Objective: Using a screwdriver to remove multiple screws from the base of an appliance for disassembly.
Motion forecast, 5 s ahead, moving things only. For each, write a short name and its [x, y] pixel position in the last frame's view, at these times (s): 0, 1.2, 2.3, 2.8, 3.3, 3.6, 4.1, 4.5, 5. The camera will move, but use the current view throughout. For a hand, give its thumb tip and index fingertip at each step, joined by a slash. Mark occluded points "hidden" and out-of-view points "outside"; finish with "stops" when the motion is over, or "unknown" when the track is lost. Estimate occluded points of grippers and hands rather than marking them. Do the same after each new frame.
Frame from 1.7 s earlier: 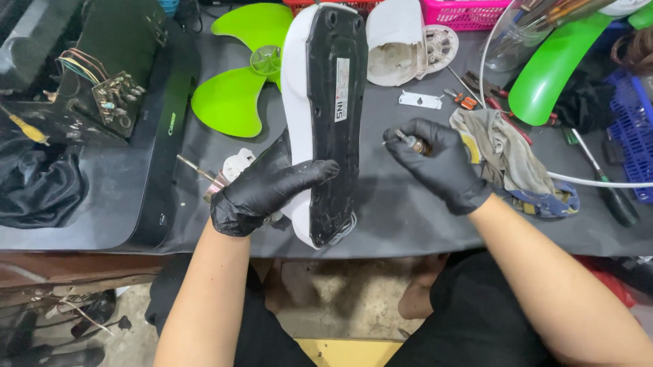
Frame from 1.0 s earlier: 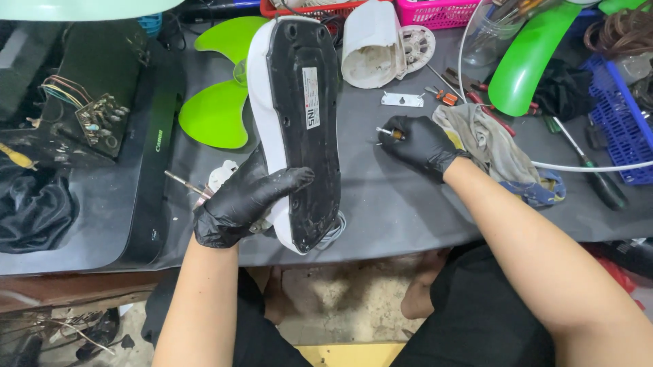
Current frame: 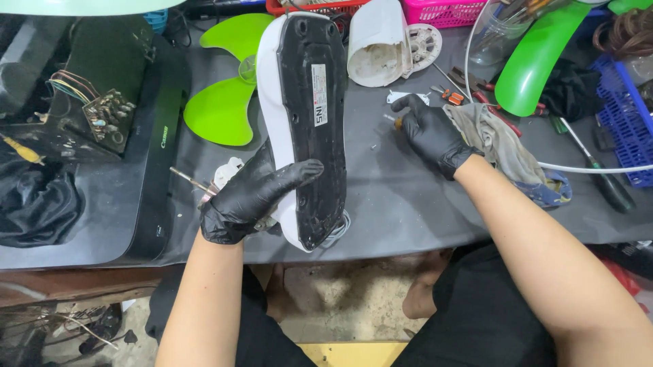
white fan stand with black base plate and motor: [303, 131] [298, 122] [310, 126] [303, 125] [311, 130] [312, 128] [314, 127] [307, 131] [324, 111]
stubby amber-handled screwdriver: [400, 122] [358, 184] [339, 206] [342, 197] [345, 205] [333, 208] [344, 203] [343, 204] [364, 153]
left hand: [336, 158]/[316, 121] [324, 141]/[297, 103] [320, 147]/[314, 106] [316, 149]/[312, 104] [321, 153]/[318, 110] [322, 156]/[320, 111] [324, 151]/[319, 109] [321, 144]/[315, 109] [332, 215]/[322, 129]
right hand: [405, 113]/[393, 109] [374, 168]/[356, 163] [339, 216]/[331, 186] [358, 193]/[351, 180] [346, 214]/[348, 195] [340, 224]/[331, 206] [352, 195]/[350, 187] [339, 210]/[337, 190] [361, 149]/[364, 135]

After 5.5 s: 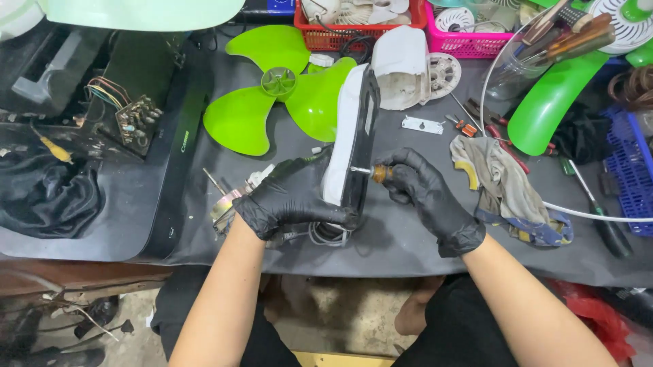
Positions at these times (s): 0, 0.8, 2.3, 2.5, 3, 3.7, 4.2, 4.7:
white fan stand with black base plate and motor: [350, 143] [359, 145] [358, 149] stops
stubby amber-handled screwdriver: [384, 174] [391, 174] [385, 180] [390, 178] [389, 181] [391, 182] [393, 187] [389, 181]
left hand: [360, 229]/[345, 154] [371, 201]/[352, 151] [371, 215]/[355, 139] [369, 213]/[353, 140] [370, 213]/[354, 142] [370, 215]/[349, 144] [372, 216]/[352, 165] [372, 212]/[351, 166]
right hand: [394, 170]/[380, 163] [379, 177]/[383, 163] [390, 169]/[382, 166] [381, 175]/[383, 163] [397, 167]/[381, 162] [403, 164]/[381, 170] [389, 171]/[392, 202] [383, 179]/[389, 171]

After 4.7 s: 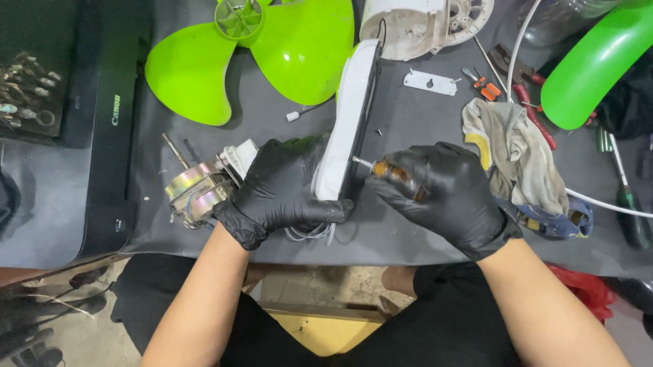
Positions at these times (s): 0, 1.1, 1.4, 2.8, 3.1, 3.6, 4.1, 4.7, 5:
stubby amber-handled screwdriver: [387, 171] [391, 162] [389, 163] [395, 157] [389, 162] stops
right hand: [379, 168]/[388, 158] [378, 161]/[373, 152] [389, 143]/[392, 169] [374, 160]/[378, 143] [396, 141]/[375, 145] [380, 162]/[383, 143] [404, 135]/[376, 144] [411, 127]/[376, 142] [388, 154]/[380, 141]

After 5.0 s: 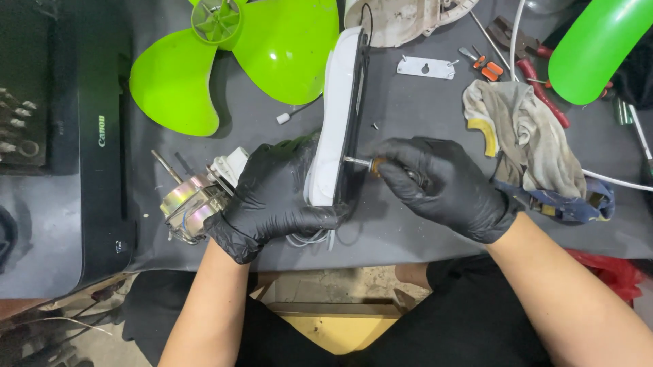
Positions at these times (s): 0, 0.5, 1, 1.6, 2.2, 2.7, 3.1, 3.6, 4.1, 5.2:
stubby amber-handled screwdriver: [382, 167] [385, 164] [385, 161] [377, 167] [382, 164] [385, 162] [384, 162] [385, 159] [387, 154] [390, 156]
right hand: [379, 160]/[369, 148] [394, 132]/[368, 138] [374, 168]/[374, 139] [373, 163]/[365, 156] [392, 145]/[368, 133] [379, 159]/[377, 120] [391, 157]/[378, 126] [409, 141]/[386, 119] [404, 143]/[388, 114] [377, 168]/[377, 151]

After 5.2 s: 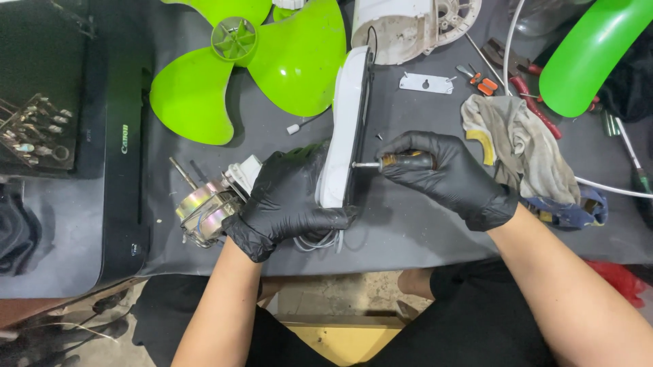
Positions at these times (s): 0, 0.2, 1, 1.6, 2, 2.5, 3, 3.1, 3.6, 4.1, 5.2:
stubby amber-handled screwdriver: [393, 161] [390, 169] [399, 161] [387, 163] [381, 162] [377, 159] [376, 161] [375, 160] [373, 164] [374, 157] [405, 124]
small metal screw: [354, 165] [358, 162] [352, 161] [347, 162] [347, 161] [347, 161] [347, 161] [346, 161] [348, 165] [351, 171] [386, 140]
left hand: [363, 219]/[341, 154] [364, 219]/[343, 150] [362, 219]/[342, 150] [362, 219]/[342, 150] [365, 219]/[342, 151] [362, 218]/[341, 153] [364, 220]/[340, 152] [363, 221]/[339, 153] [367, 217]/[339, 151] [367, 215]/[338, 145] [420, 362]/[416, 325]
right hand: [381, 172]/[381, 157] [375, 179]/[373, 162] [380, 170]/[378, 157] [347, 167]/[354, 153] [349, 167]/[352, 156] [352, 164]/[353, 153] [353, 166]/[353, 153] [353, 165]/[353, 153] [350, 164]/[352, 150] [355, 156]/[354, 146] [398, 130]/[392, 125]

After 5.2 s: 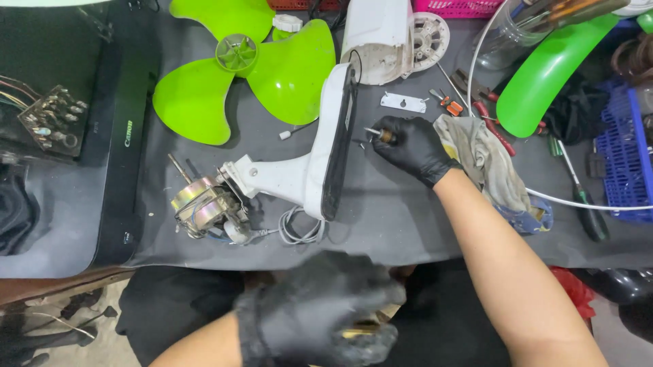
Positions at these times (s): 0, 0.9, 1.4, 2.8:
left hand: [389, 325]/[387, 297] [399, 281]/[403, 276] [403, 298]/[405, 290] [308, 210]/[306, 141]
right hand: [380, 141]/[374, 135] [375, 135]/[372, 126] [371, 127]/[371, 129] [385, 122]/[382, 121]

